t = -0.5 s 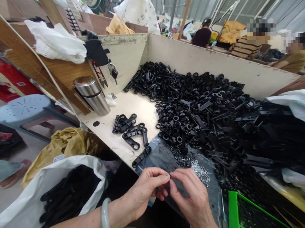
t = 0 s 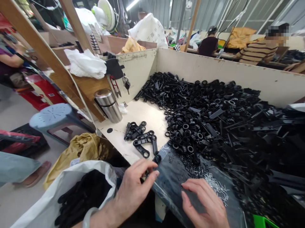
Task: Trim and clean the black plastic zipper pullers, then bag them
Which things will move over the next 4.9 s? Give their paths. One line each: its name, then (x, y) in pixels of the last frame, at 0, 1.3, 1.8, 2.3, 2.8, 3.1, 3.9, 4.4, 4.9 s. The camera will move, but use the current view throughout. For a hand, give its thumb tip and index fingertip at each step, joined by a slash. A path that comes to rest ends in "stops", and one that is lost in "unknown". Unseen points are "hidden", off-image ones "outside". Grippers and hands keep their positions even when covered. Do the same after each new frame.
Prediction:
black plastic zipper puller: (151, 168) (166, 189) (164, 185) (165, 185) (166, 184) (166, 186) (168, 184) (168, 185) (166, 184)
left hand: (160, 171)/(160, 169) (169, 200)/(173, 186) (174, 183)/(172, 187) (174, 184)/(173, 186) (169, 187)/(169, 176) (171, 188)/(169, 175) (170, 192)/(170, 178) (171, 194)/(170, 177) (167, 195)/(173, 184)
right hand: (186, 192)/(183, 189) (178, 196)/(176, 195) (183, 200)/(181, 199) (182, 201)/(180, 199) (179, 199)/(177, 198) (178, 197)/(175, 197) (174, 192)/(171, 187) (173, 196)/(170, 189) (174, 187)/(170, 190)

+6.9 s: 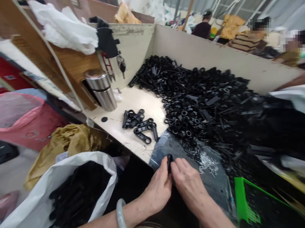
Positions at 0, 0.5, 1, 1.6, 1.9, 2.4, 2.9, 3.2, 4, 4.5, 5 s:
black plastic zipper puller: (170, 165) (169, 167) (172, 162) (173, 150) (175, 154) (177, 157) (176, 160) (185, 174) (188, 175) (190, 185) (188, 174)
left hand: (173, 175)/(167, 158) (174, 169)/(174, 160) (175, 166)/(179, 155) (177, 150)/(174, 142) (181, 155)/(178, 148) (182, 157)/(183, 157) (181, 157)/(185, 162) (190, 179)/(192, 182) (184, 179)/(193, 177) (194, 190)/(195, 193) (171, 159)/(174, 161)
right hand: (177, 167)/(171, 171) (186, 158)/(184, 160) (207, 132)/(213, 123) (180, 166)/(177, 165) (181, 168)/(175, 168) (181, 169)/(177, 170) (193, 169)/(189, 166) (183, 174)/(173, 165) (187, 175)/(184, 172) (192, 188)/(187, 176) (191, 176)/(190, 178)

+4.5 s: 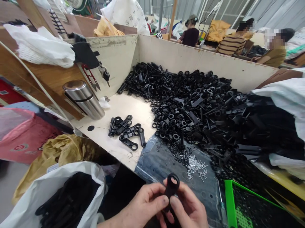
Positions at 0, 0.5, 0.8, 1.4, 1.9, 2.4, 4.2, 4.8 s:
black plastic zipper puller: (169, 193) (171, 180) (166, 181) (174, 177) hidden hidden hidden hidden
left hand: (171, 198)/(176, 201) (153, 166)/(157, 167) (164, 162)/(167, 163) (165, 160)/(165, 164) (167, 162)/(165, 168) (166, 169)/(164, 175) (160, 173)/(158, 176) unknown
right hand: (171, 195)/(168, 183) (174, 182)/(173, 185) (171, 180)/(172, 185) (180, 163)/(176, 164) (170, 166)/(167, 166) (166, 173)/(166, 175) unknown

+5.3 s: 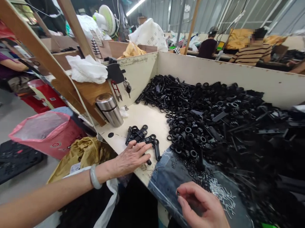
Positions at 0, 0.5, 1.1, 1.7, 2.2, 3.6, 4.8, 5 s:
black plastic zipper puller: (147, 141) (156, 137) (170, 189) (173, 198) (173, 198) (165, 183) (165, 182) (169, 179)
black plastic zipper puller: (145, 158) (146, 149) (147, 141) stops
flat black plastic puller cover: hidden hidden hidden hidden hidden hidden (215, 163) (213, 172)
left hand: (144, 156)/(149, 157) (162, 138)/(160, 135) (182, 192)/(180, 181) (186, 199)/(188, 197) (181, 198)/(180, 195) (170, 192)/(168, 186) (168, 189)/(171, 171) (171, 188)/(174, 168)
right hand: (180, 196)/(178, 197) (190, 210)/(186, 209) (185, 202)/(180, 203) (183, 200)/(180, 200) (183, 204)/(176, 196) (177, 189)/(171, 197) (210, 157)/(208, 158) (211, 177)/(208, 174)

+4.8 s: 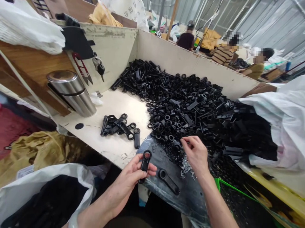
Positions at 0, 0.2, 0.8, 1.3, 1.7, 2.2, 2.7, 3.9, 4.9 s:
black plastic zipper puller: (144, 166) (149, 162) (152, 170) (152, 171) (148, 171) (153, 177) (155, 175) (158, 175) (155, 171)
flat black plastic puller cover: (187, 143) (185, 150) (152, 177) (151, 178) hidden hidden hidden hidden hidden
left hand: (148, 170)/(150, 156) (151, 170)/(153, 152) (157, 165)/(157, 162) (155, 166)/(158, 167) (153, 165)/(155, 170) (158, 181)/(162, 174) (158, 178)/(164, 169) (156, 185)/(160, 156) (150, 174)/(144, 147)
right hand: (183, 139)/(182, 140) (183, 154)/(181, 152) (155, 176)/(151, 176) (152, 178)/(150, 184) (163, 175)/(162, 179) (156, 177)/(152, 170) (156, 177)/(154, 170) unknown

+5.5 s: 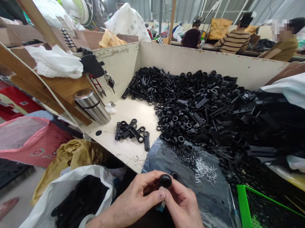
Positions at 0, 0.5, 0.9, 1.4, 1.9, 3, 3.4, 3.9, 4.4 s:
black plastic zipper puller: (162, 183) (171, 172) (171, 179) (187, 178) (183, 174) (176, 172) stops
left hand: (167, 193)/(173, 178) (167, 181)/(170, 174) (166, 193)/(173, 186) (174, 182)/(176, 174) (168, 175)/(167, 169) (169, 154)/(170, 162) (171, 162)/(171, 169) (170, 174)/(170, 181) (172, 175)/(172, 182)
right hand: (160, 187)/(155, 181) (172, 165)/(169, 162) (167, 191)/(161, 178) (187, 181)/(187, 169) (186, 177)/(185, 169) (178, 158)/(176, 159) (172, 164)/(170, 167) unknown

